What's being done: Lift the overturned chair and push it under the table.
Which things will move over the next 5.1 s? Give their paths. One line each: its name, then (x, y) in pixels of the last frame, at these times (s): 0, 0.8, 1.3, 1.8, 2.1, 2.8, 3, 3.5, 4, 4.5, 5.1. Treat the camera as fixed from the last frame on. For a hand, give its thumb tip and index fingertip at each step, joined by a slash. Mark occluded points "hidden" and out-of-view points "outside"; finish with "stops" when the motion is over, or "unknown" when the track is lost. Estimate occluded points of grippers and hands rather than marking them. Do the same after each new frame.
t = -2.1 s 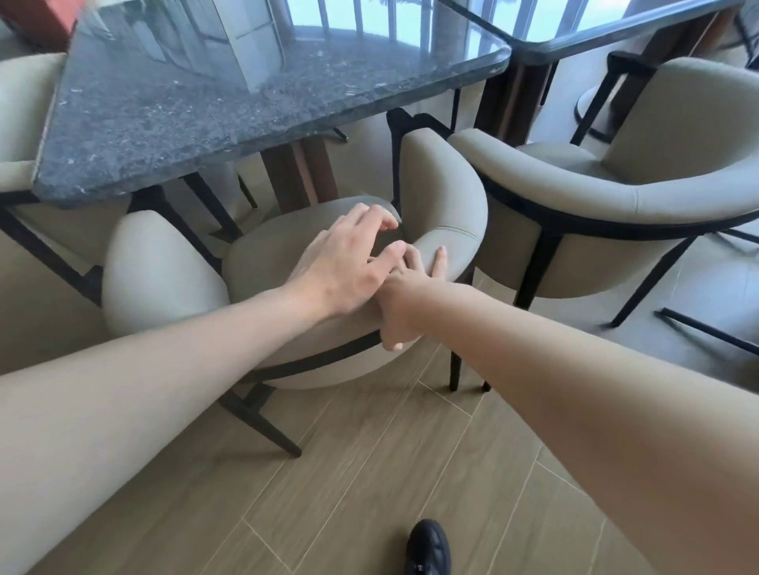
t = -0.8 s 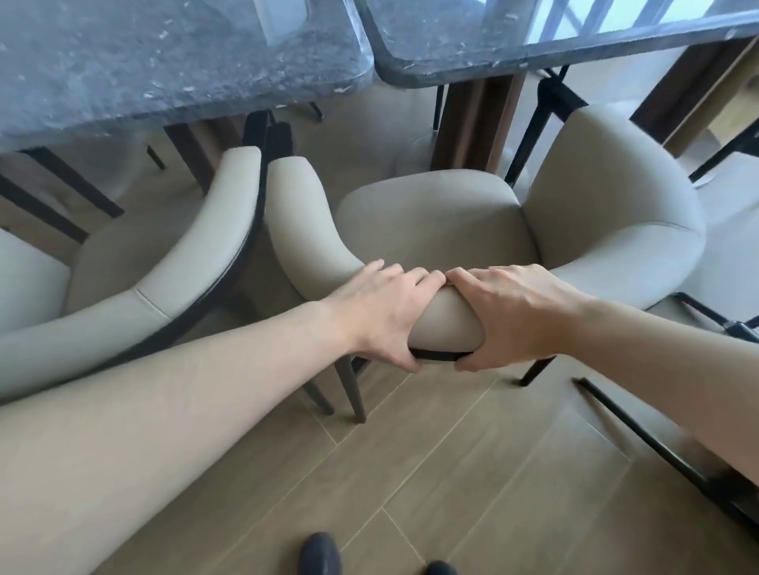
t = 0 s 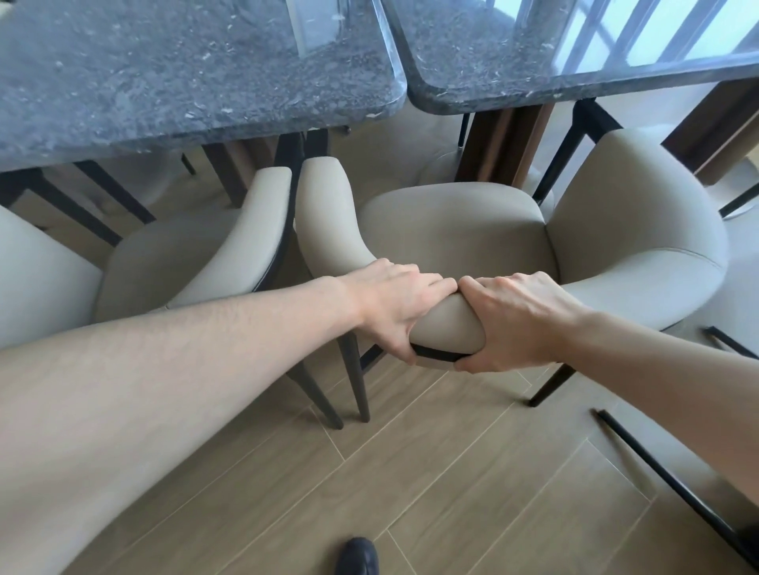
beige armchair with black frame: (490, 247) (482, 255) (458, 269) stops
left hand: (418, 360)/(432, 299) (414, 379)/(435, 310) (593, 299)/(602, 278) outside unknown
right hand: (450, 368)/(475, 310) (446, 386)/(471, 324) (566, 358)/(559, 309) outside unknown

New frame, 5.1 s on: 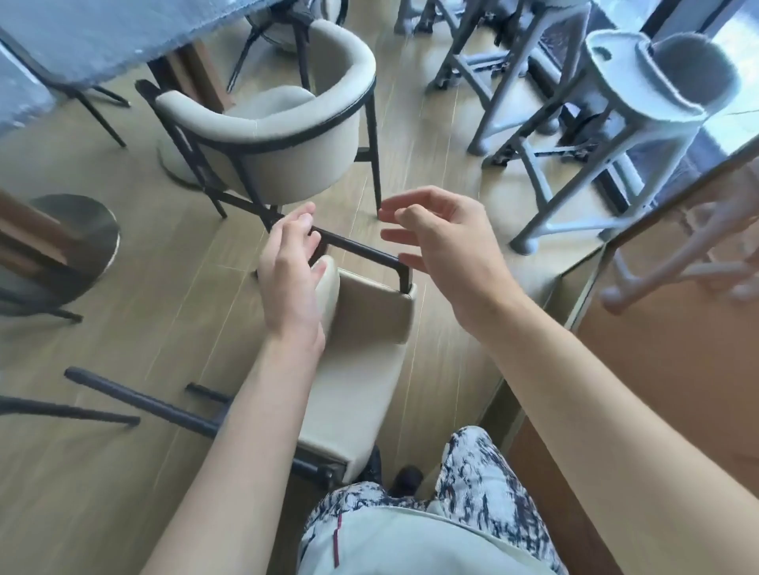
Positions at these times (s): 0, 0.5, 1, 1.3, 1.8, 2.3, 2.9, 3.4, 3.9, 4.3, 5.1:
beige armchair with black frame: (332, 362) (332, 362) (332, 362) (332, 362) (332, 362) (332, 362) (332, 362) (332, 362) (363, 366) (362, 367) (316, 328)
left hand: (305, 220)/(319, 202) (229, 230)/(230, 220) (268, 341)/(263, 322) (278, 345)/(271, 328) (316, 356)/(308, 346) (359, 384)/(355, 377) (387, 396)/(384, 396) (382, 400)/(386, 401) (373, 400)/(372, 406) (372, 404)/(372, 400) (338, 369)/(345, 374)
right hand: (405, 215)/(380, 210) (289, 195)/(274, 200) (289, 268)/(286, 279) (297, 266)/(294, 278) (319, 305)/(317, 311) (355, 350)/(356, 354) (387, 373)/(394, 377) (389, 376)/(400, 381) (383, 366)/(387, 374) (381, 363)/(386, 370) (354, 321)/(367, 331)

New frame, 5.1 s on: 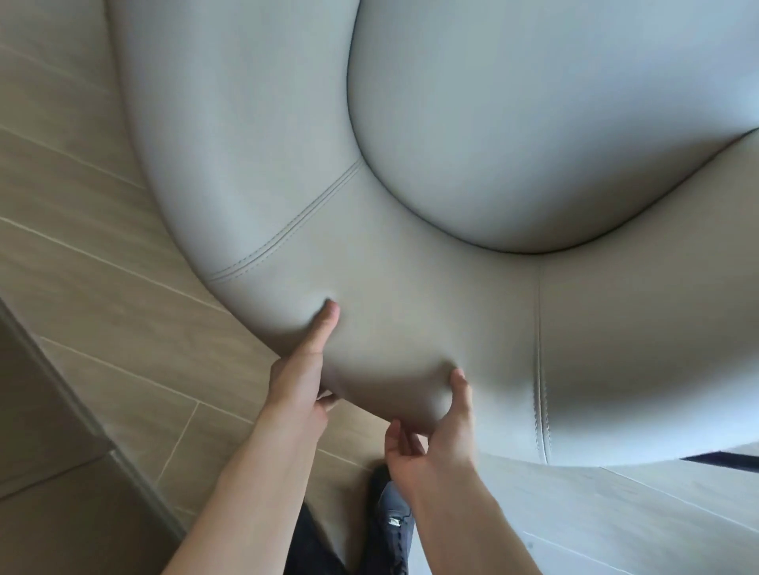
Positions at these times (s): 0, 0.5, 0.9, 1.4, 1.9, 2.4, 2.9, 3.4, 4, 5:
beige armchair with black frame: (463, 213) (520, 121) (584, 24) outside outside outside outside outside outside outside
left hand: (338, 300)/(331, 323) (401, 188)/(374, 226) (476, 78)/(438, 111) outside (504, 20)/outside outside outside outside outside outside
right hand: (458, 361)/(427, 393) (448, 373)/(490, 277) (543, 282)/(567, 157) (645, 83)/outside (672, 93)/outside outside outside outside outside outside

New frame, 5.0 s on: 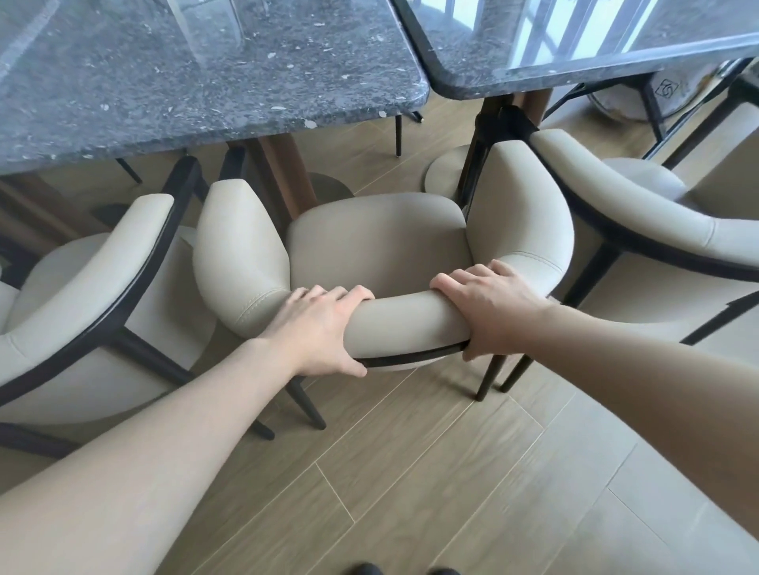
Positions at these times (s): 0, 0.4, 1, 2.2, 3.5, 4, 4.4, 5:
beige armchair with black frame: (382, 261) (377, 259) (359, 267) (359, 267) (359, 267) (359, 267) hidden hidden
left hand: (367, 369)/(370, 301) (362, 371)/(364, 302) (460, 192)/(447, 148) unknown
right hand: (466, 357)/(438, 289) (464, 342)/(442, 287) (489, 237)/(498, 207) unknown

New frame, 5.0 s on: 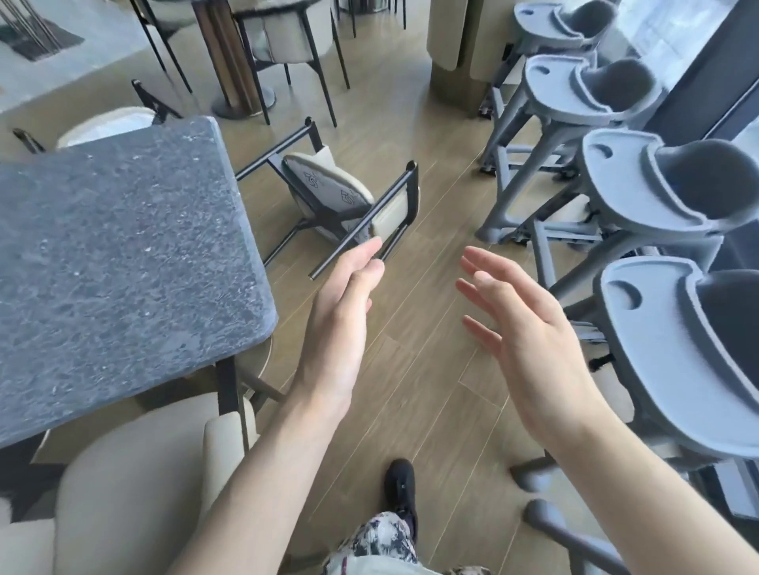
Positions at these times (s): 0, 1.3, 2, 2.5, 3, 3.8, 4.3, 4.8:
left hand: (376, 255)/(392, 226) outside outside outside outside outside outside/(389, 7) (394, 56)/(387, 66)
right hand: (486, 269)/(463, 238) outside outside outside outside outside outside (366, 51)/(365, 55)

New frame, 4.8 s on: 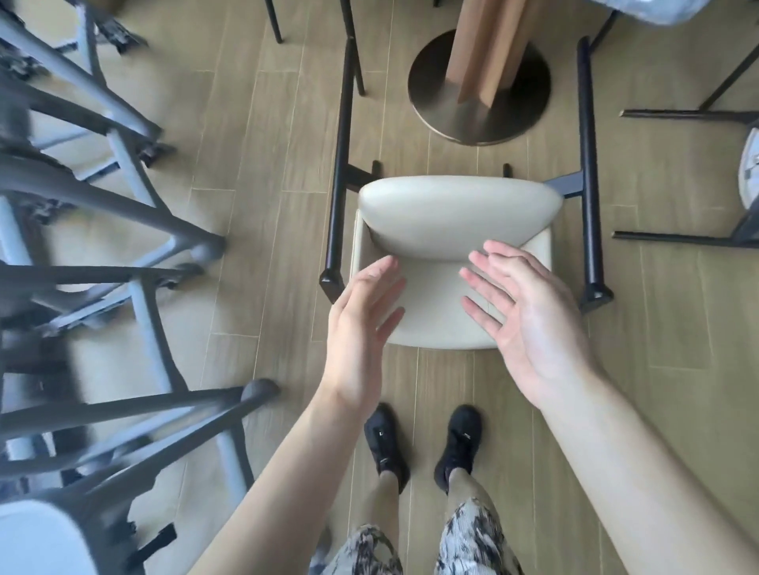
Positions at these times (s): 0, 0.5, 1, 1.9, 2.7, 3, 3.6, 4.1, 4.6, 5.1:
beige armchair with black frame: (453, 249) (453, 249) (453, 249) (435, 299) (438, 295) (434, 297) (431, 250) (440, 223) (444, 192) (437, 212)
left hand: (381, 272)/(397, 259) (400, 315)/(407, 314) (406, 339)/(413, 340) (404, 326)/(399, 333) (398, 331)/(402, 336) (394, 341)/(397, 349) (388, 319)/(386, 328) (405, 296)/(405, 302) (395, 271)/(393, 287) (383, 301)/(386, 319)
right hand: (490, 262)/(482, 247) (450, 316)/(448, 315) (434, 339)/(435, 343) (459, 330)/(453, 337) (450, 330)/(443, 336) (451, 340)/(444, 351) (449, 315)/(440, 332) (450, 302)/(439, 321) (444, 330)/(437, 271) (450, 355)/(432, 300)

